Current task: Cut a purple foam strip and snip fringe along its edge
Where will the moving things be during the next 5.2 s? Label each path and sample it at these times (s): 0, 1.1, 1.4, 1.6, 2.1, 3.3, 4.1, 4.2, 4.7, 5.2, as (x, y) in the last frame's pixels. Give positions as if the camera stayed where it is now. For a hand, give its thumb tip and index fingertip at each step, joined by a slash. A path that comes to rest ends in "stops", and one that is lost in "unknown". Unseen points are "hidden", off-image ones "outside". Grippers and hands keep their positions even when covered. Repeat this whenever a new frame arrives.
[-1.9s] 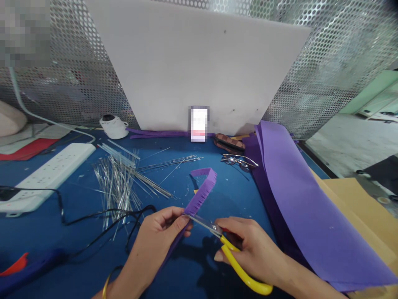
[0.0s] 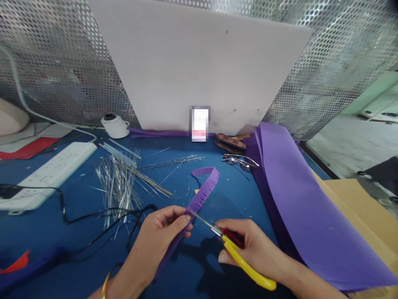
right hand: (214, 263)/(222, 252) (214, 260)/(215, 239) (215, 262)/(218, 244) (214, 262)/(220, 247) (213, 258)/(223, 249) (215, 261)/(213, 238) (214, 261)/(221, 246) (215, 260)/(221, 245) (214, 257)/(228, 248) (212, 264)/(229, 253)

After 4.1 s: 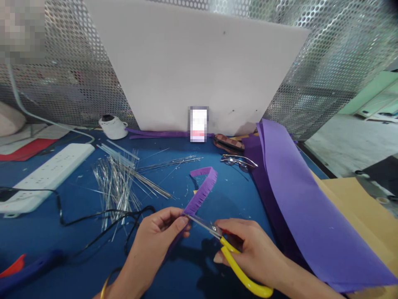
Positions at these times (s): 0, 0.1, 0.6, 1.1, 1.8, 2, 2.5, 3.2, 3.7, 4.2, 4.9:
right hand: (213, 263)/(221, 247) (214, 262)/(220, 246) (213, 258)/(227, 249) (211, 266)/(229, 254) (214, 263)/(214, 241) (212, 265)/(216, 243) (210, 257)/(219, 246) (215, 262)/(231, 253) (213, 261)/(229, 252) (212, 263)/(212, 237) (214, 262)/(214, 240)

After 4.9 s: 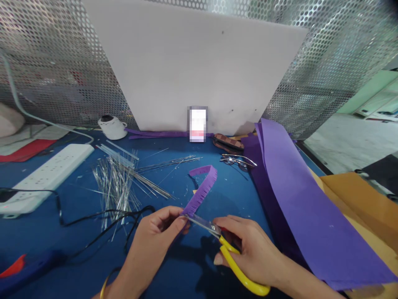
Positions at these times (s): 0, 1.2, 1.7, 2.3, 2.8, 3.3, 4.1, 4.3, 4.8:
purple foam strip: (192, 206) (192, 205) (191, 206) (194, 200) (202, 175) (193, 166) (195, 172) stops
yellow-handled scissors: (224, 242) (224, 241) (224, 239) (229, 234) (249, 229) (231, 203) (235, 206) (229, 208) (232, 208)
left hand: (190, 217)/(190, 219) (190, 215)/(187, 216) (189, 212)/(187, 213) (197, 210)/(191, 210) (204, 189)/(196, 186) (198, 176)/(191, 175) (196, 178)/(192, 185) stops
right hand: (213, 261)/(213, 239) (211, 257)/(219, 246) (212, 256)/(224, 248) (216, 250)/(224, 245) (231, 243)/(248, 240) (216, 218)/(223, 207) (227, 227)/(215, 216) (212, 228)/(213, 212) (220, 229)/(210, 212)

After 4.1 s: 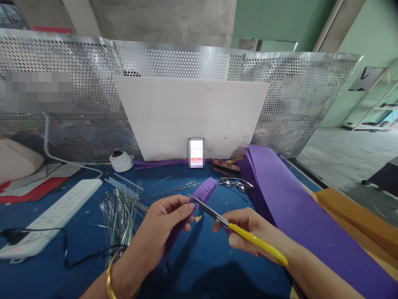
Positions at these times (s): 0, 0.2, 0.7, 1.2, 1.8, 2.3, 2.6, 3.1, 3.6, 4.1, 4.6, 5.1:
right hand: (225, 245)/(217, 239) (215, 250)/(215, 236) (220, 249)/(213, 236) (217, 250)/(217, 228) (215, 250)/(213, 221) (215, 251)/(215, 227) (214, 251)/(214, 229) (216, 246)/(216, 232) (218, 250)/(228, 248) (216, 250)/(216, 230) (216, 251)/(214, 223) (216, 251)/(212, 222)

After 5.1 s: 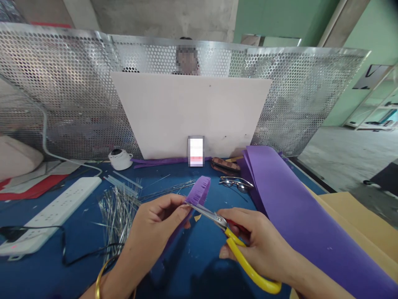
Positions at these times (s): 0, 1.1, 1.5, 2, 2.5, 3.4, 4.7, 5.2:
left hand: (195, 203)/(195, 208) (194, 203)/(192, 207) (196, 202)/(189, 214) (191, 202)/(189, 207) (192, 204)/(191, 207) (192, 201)/(190, 205) (192, 202)/(191, 209) (193, 204)/(192, 211)
right hand: (215, 253)/(211, 223) (213, 251)/(220, 243) (217, 258)/(215, 244) (215, 254)/(213, 227) (214, 252)/(214, 226) (213, 248)/(214, 225) (216, 249)/(212, 223) (215, 250)/(211, 222)

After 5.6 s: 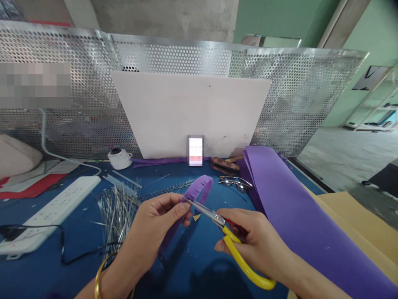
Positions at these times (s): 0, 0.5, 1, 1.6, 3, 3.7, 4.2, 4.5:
right hand: (212, 249)/(213, 226) (213, 250)/(214, 227) (213, 250)/(217, 234) (213, 248)/(212, 224) (212, 252)/(216, 240) (211, 250)/(218, 240) (212, 249)/(213, 236) (212, 248)/(216, 239)

